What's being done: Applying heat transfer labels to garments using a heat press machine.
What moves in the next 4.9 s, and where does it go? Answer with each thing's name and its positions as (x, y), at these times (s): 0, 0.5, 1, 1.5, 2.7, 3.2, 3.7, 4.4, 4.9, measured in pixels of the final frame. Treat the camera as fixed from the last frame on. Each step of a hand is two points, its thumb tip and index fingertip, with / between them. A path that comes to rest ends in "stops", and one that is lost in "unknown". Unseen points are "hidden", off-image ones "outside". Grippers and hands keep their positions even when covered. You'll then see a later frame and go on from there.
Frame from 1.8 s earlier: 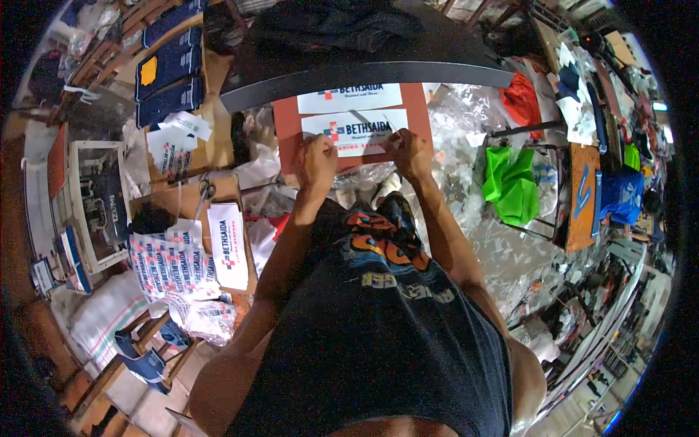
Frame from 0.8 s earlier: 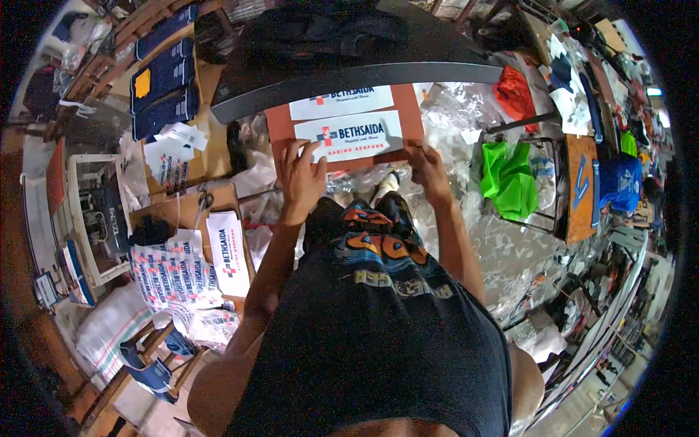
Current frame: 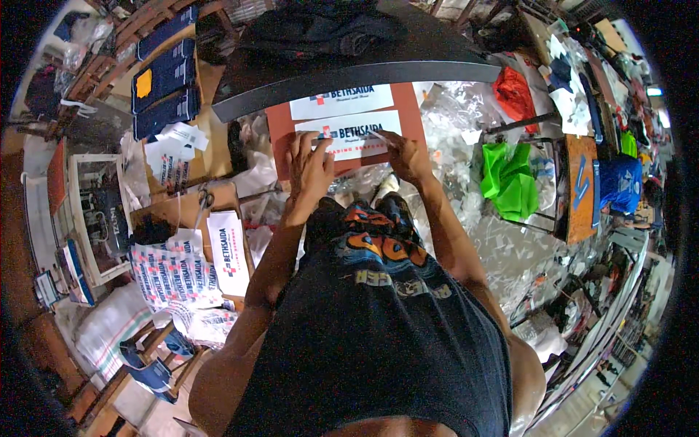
left hand: (329, 156)/(330, 141) (332, 161)/(331, 145) (327, 160)/(325, 143) (328, 158)/(326, 144) (328, 157)/(327, 144) (331, 164)/(330, 153) (331, 165)/(331, 153) (347, 161)/(348, 162) (339, 155)/(341, 155)
right hand: (396, 148)/(382, 134) (398, 150)/(387, 139) (403, 148)/(392, 133) (390, 149)/(383, 133) (391, 148)/(383, 133) (397, 161)/(388, 148) (394, 156)/(389, 145) (367, 172)/(367, 159) (381, 166)/(375, 155)

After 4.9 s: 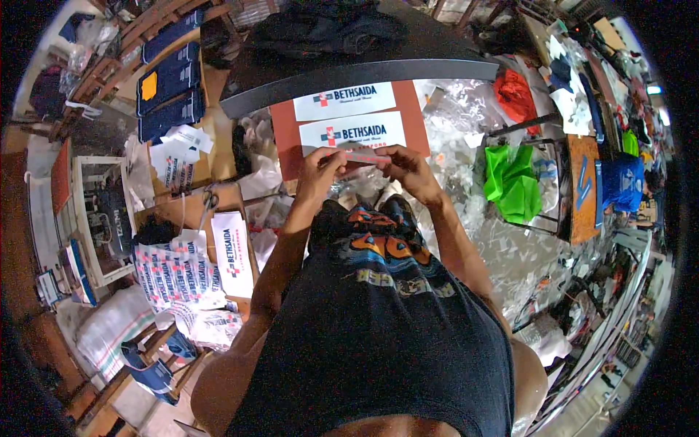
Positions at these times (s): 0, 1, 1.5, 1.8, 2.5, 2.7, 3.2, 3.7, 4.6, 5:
clear transfer strip with red lettering: (366, 158) (355, 108) stops
left hand: (343, 155)/(345, 156) (329, 111)/(324, 107) (312, 121)/(310, 111) (322, 119)/(320, 106) (327, 127)/(326, 116) (328, 125)/(327, 115) (324, 119)/(321, 107) (324, 116)/(321, 102) (331, 122)/(328, 112) (323, 119)/(319, 108)
right hand: (384, 166)/(378, 155) (377, 100)/(379, 99) (401, 107)/(397, 97) (387, 109)/(378, 93) (384, 118)/(376, 104) (385, 115)/(378, 105) (386, 111)/(378, 93) stops

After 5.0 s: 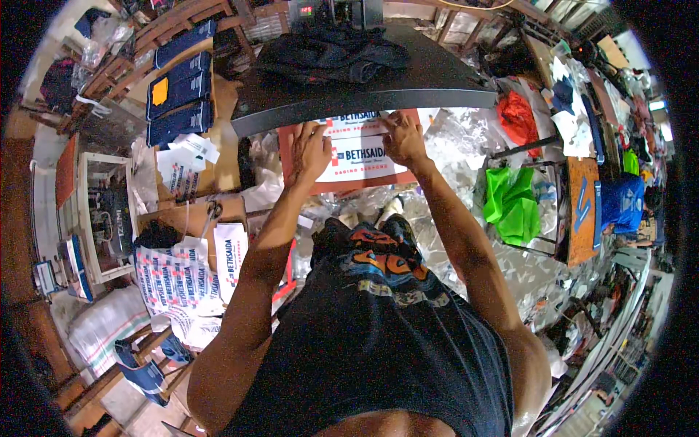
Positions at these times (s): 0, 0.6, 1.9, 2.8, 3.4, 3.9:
left hand: (328, 139)/(325, 128) (333, 144)/(331, 135) (315, 170)/(312, 165) (325, 144)/(321, 134) (325, 153)/(322, 137) (320, 153)/(322, 136)
right hand: (390, 137)/(382, 117) (387, 141)/(379, 123) (400, 152)/(397, 138) (393, 136)/(388, 120) (398, 142)/(392, 125) (400, 140)/(393, 127)

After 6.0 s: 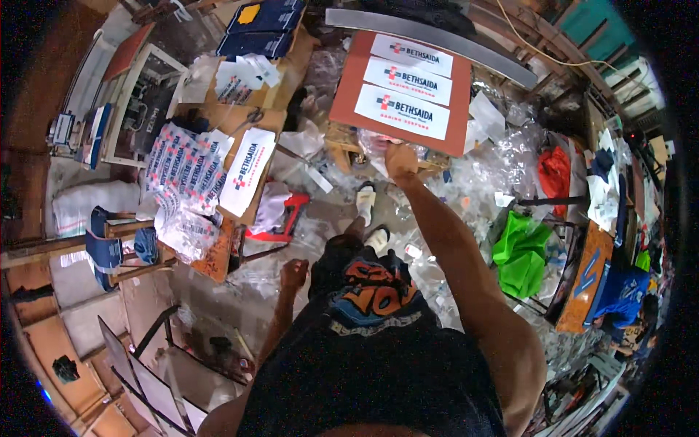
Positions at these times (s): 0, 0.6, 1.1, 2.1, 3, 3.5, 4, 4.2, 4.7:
clear transfer strip with red lettering: hidden hidden hidden (402, 155) (399, 132) (419, 81) (421, 70) (414, 66) (413, 66)
left hand: (309, 262)/(304, 265) (307, 256)/(303, 260) (305, 263)/(303, 265) (396, 163)/(398, 165) (374, 134)/(377, 127) (395, 70)/(393, 67) (403, 55)/(402, 42) (396, 52)/(396, 39) (380, 59)/(380, 53)
right hand: (385, 146)/(392, 148) (387, 151)/(389, 146) (391, 157)/(388, 145) (409, 145)/(410, 152) (426, 140)/(424, 135) (435, 84)/(433, 85) (436, 71)/(441, 63) (432, 67)/(436, 59) (447, 75)/(444, 66)

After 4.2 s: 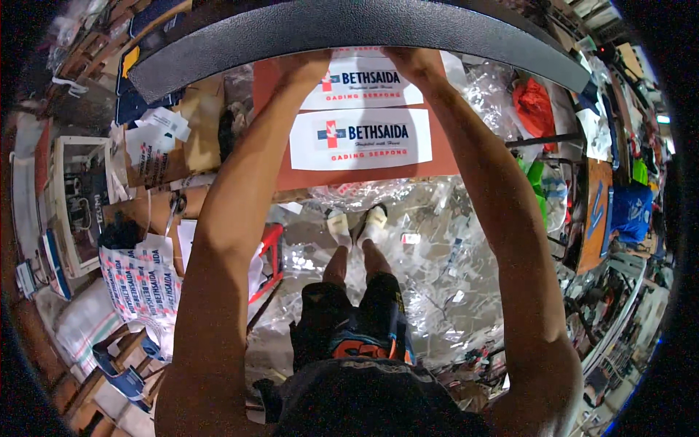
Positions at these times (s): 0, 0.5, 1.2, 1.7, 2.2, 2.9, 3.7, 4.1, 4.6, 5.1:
left hand: (328, 37)/(321, 19) (309, 56)/(305, 46) (303, 55)/(306, 43) (305, 53)/(304, 42) (301, 55)/(299, 45) (317, 63)/(316, 54) (317, 63)/(314, 56) (316, 63)/(315, 54) (312, 62)/(318, 50) (309, 87)/(312, 75)
right hand: (384, 44)/(387, 31) (408, 49)/(401, 37) (405, 52)/(393, 38) (406, 53)/(396, 37) (406, 53)/(403, 39) (406, 59)/(400, 50) (407, 57)/(403, 48) (408, 57)/(403, 48) (408, 61)/(404, 49) (415, 88)/(408, 68)

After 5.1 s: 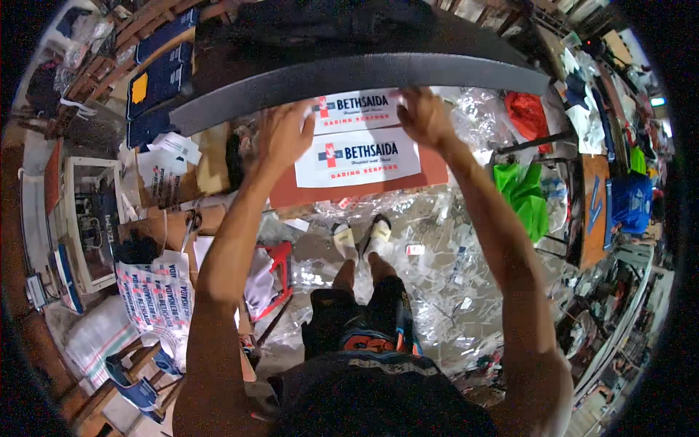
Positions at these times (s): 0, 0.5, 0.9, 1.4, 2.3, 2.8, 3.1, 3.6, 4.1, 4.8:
left hand: (304, 113)/(306, 101) (312, 142)/(320, 127) (314, 142)/(322, 125) (315, 142)/(321, 123) (313, 245)/(309, 243) (313, 231)/(303, 241) (323, 191)/(316, 182) (323, 185)/(319, 172) stops
right hand: (400, 106)/(393, 88) (405, 133)/(393, 117) (405, 134)/(393, 118) (406, 132)/(397, 116) (417, 222)/(421, 232) (421, 213)/(427, 218) (414, 176)/(412, 158) (410, 174)/(403, 155) stops

